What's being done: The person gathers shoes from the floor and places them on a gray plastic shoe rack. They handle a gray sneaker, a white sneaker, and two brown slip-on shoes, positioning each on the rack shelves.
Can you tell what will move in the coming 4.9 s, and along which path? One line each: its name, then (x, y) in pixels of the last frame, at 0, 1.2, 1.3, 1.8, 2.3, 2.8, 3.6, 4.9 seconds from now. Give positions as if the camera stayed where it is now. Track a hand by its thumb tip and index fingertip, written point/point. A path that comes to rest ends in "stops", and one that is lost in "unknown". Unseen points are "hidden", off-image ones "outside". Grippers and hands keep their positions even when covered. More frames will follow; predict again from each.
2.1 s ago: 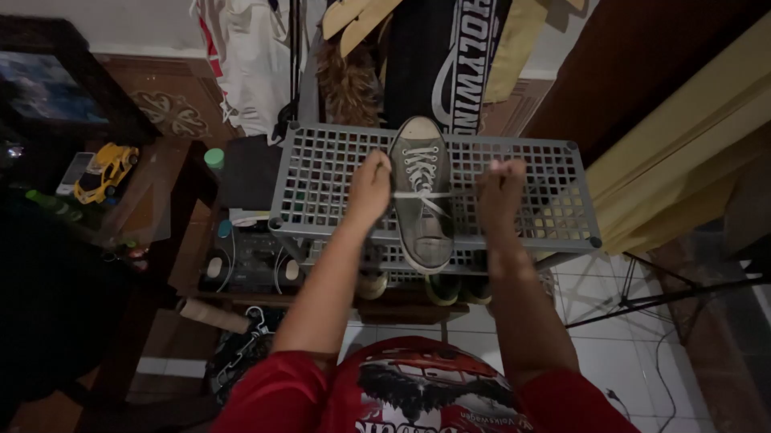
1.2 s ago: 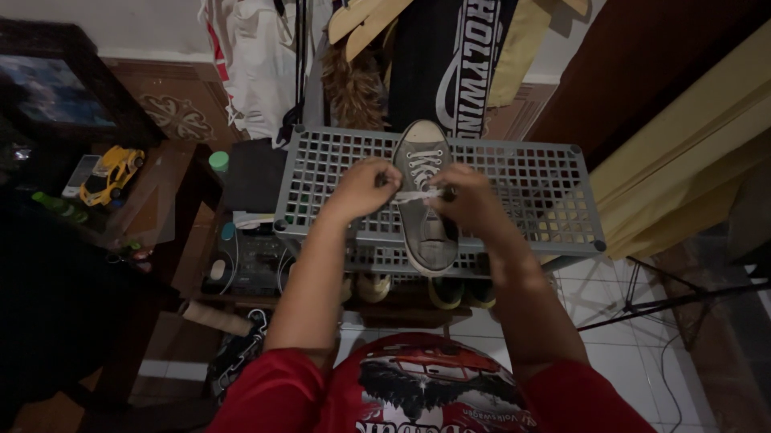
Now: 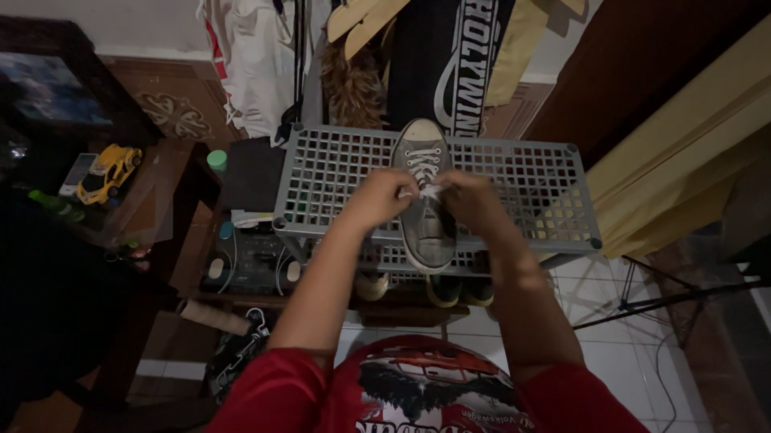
gray sneaker with white laces: (424, 194) (421, 193) (421, 193) (418, 175) (416, 191) (396, 209) (448, 232) (466, 189)
left hand: (410, 200)/(417, 198) (402, 198)/(404, 179) (407, 208)/(403, 173) (414, 187)/(416, 164) (401, 188)/(413, 172) (385, 231)/(383, 195) (429, 228)/(438, 217) (448, 170)/(447, 175)
right hand: (441, 190)/(430, 183) (462, 182)/(459, 177) (464, 179)/(467, 170) (430, 204)/(437, 170) (438, 192)/(434, 174) (426, 209)/(421, 198) (466, 231)/(467, 225) (500, 201)/(501, 180)

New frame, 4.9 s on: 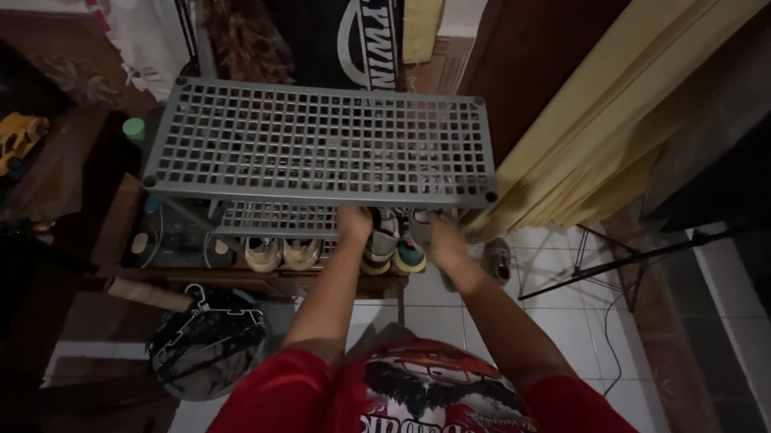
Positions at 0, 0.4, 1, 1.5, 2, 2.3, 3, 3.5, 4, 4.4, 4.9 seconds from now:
gray sneaker with white laces: (383, 229) (383, 232) (386, 222) (375, 219) (385, 223) (428, 243) hidden hidden hidden hidden hidden
left hand: (363, 204)/(365, 209) (368, 210)/(367, 214) (397, 224)/(389, 213) (386, 247)/(391, 234) (389, 243)/(387, 221) (300, 254)/(300, 249) outside outside outside outside outside
right hand: (421, 245)/(426, 219) (419, 245)/(420, 232) (412, 248)/(417, 233) (412, 240)/(412, 222) (408, 235)/(408, 226) (364, 250)/(362, 247) outside outside outside outside outside

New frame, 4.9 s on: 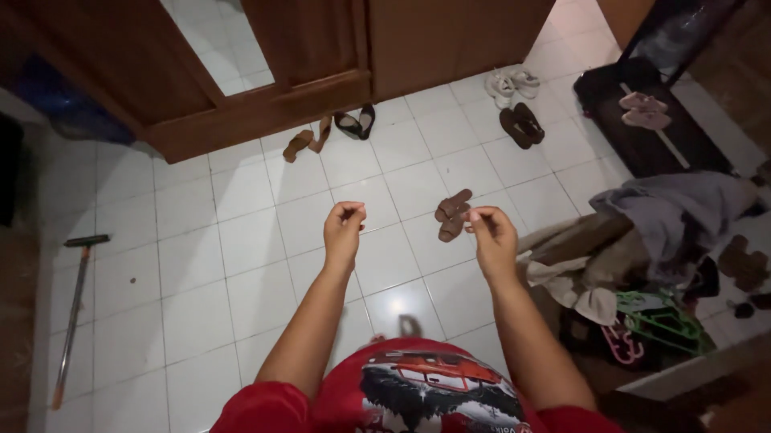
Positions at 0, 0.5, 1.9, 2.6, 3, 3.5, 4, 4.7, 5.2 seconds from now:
left hand: (364, 211)/(363, 205) (375, 174)/(375, 169) (442, 32)/(443, 29) outside outside outside outside outside (502, 25)/(485, 28)
right hand: (473, 211)/(470, 211) (492, 182)/(489, 182) (539, 44)/(537, 46) (543, 3)/(542, 2) outside outside outside outside (520, 28)/(519, 29)

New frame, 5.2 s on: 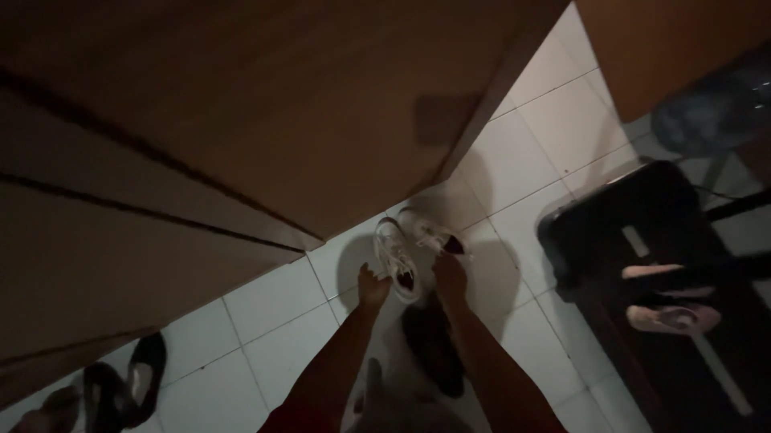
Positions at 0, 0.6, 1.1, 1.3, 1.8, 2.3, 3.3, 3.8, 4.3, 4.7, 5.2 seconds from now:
white sneaker with pink lining: (396, 259) (391, 251) (394, 256) (398, 257) (366, 266) (259, 275) outside outside outside outside outside
left hand: (396, 271)/(368, 259) (396, 270)/(372, 254) (398, 275)/(385, 265) (395, 286)/(379, 268) (357, 369)/(322, 327) outside outside outside unknown
right hand: (436, 261)/(436, 252) (406, 272)/(412, 264) (403, 268)/(410, 266) (410, 278)/(413, 277) (385, 348)/(402, 303) (248, 424)/(231, 410) outside outside unknown

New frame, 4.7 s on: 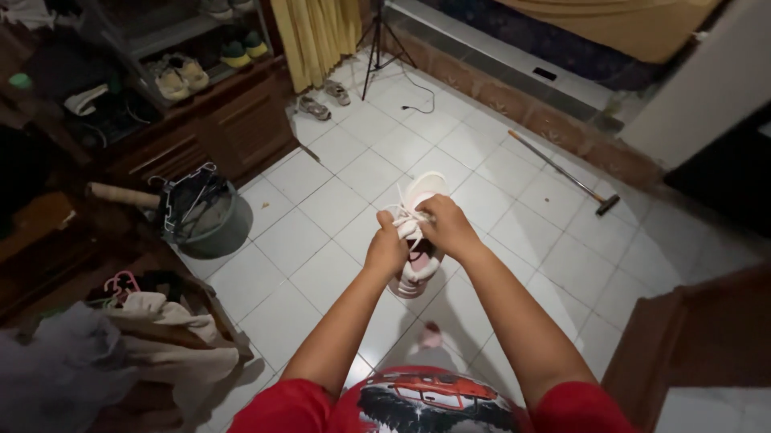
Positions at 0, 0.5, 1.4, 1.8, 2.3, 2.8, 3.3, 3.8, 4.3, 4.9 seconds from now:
white sneaker with pink lining: (418, 235) (427, 167) (387, 100) (374, 76) (364, 38) (344, 12) (340, 19) (332, 10) (323, 17) (315, 23)
left hand: (397, 238)/(388, 222) (415, 176)/(423, 143) (377, 111)/(374, 81) (365, 88)/(361, 63) (354, 45)/(352, 25) (341, 19)/outside (335, 18)/outside (326, 21)/(315, 7) (316, 21)/(303, 13) (304, 23)/(298, 21)
right hand: (422, 227)/(418, 210) (426, 167)/(427, 157) (390, 90)/(378, 89) (378, 59)/(366, 63) (369, 23)/(360, 23) (352, 10)/(345, 6) (349, 13)/(344, 15) (343, 10)/outside (334, 17)/(331, 10) (325, 14)/(324, 12)

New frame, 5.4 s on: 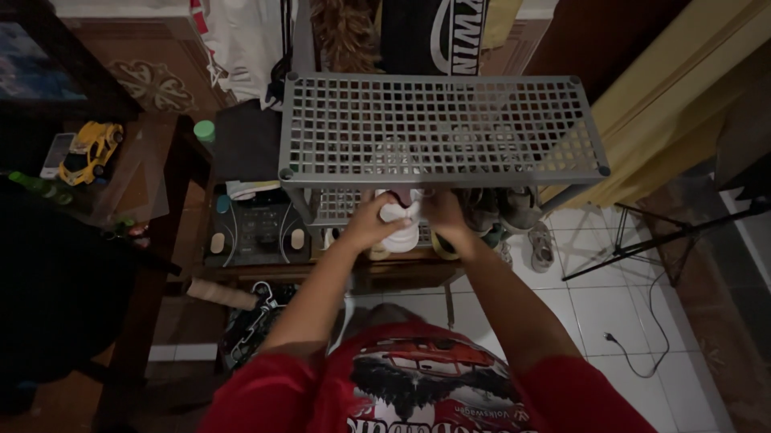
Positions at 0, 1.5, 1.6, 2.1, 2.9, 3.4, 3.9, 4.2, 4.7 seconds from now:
white sneaker with pink lining: (398, 202) (404, 189) (405, 188) (410, 190) (373, 204) (373, 204) hidden hidden hidden
left hand: (407, 224)/(397, 205) (411, 214)/(400, 198) (413, 214)/(400, 199) (407, 202)/(393, 180) (297, 297)/(303, 288) outside outside outside outside
right hand: (419, 194)/(421, 208) (403, 202)/(417, 201) (406, 204)/(417, 194) (419, 205)/(424, 183) (371, 244)/(364, 232) outside outside outside outside

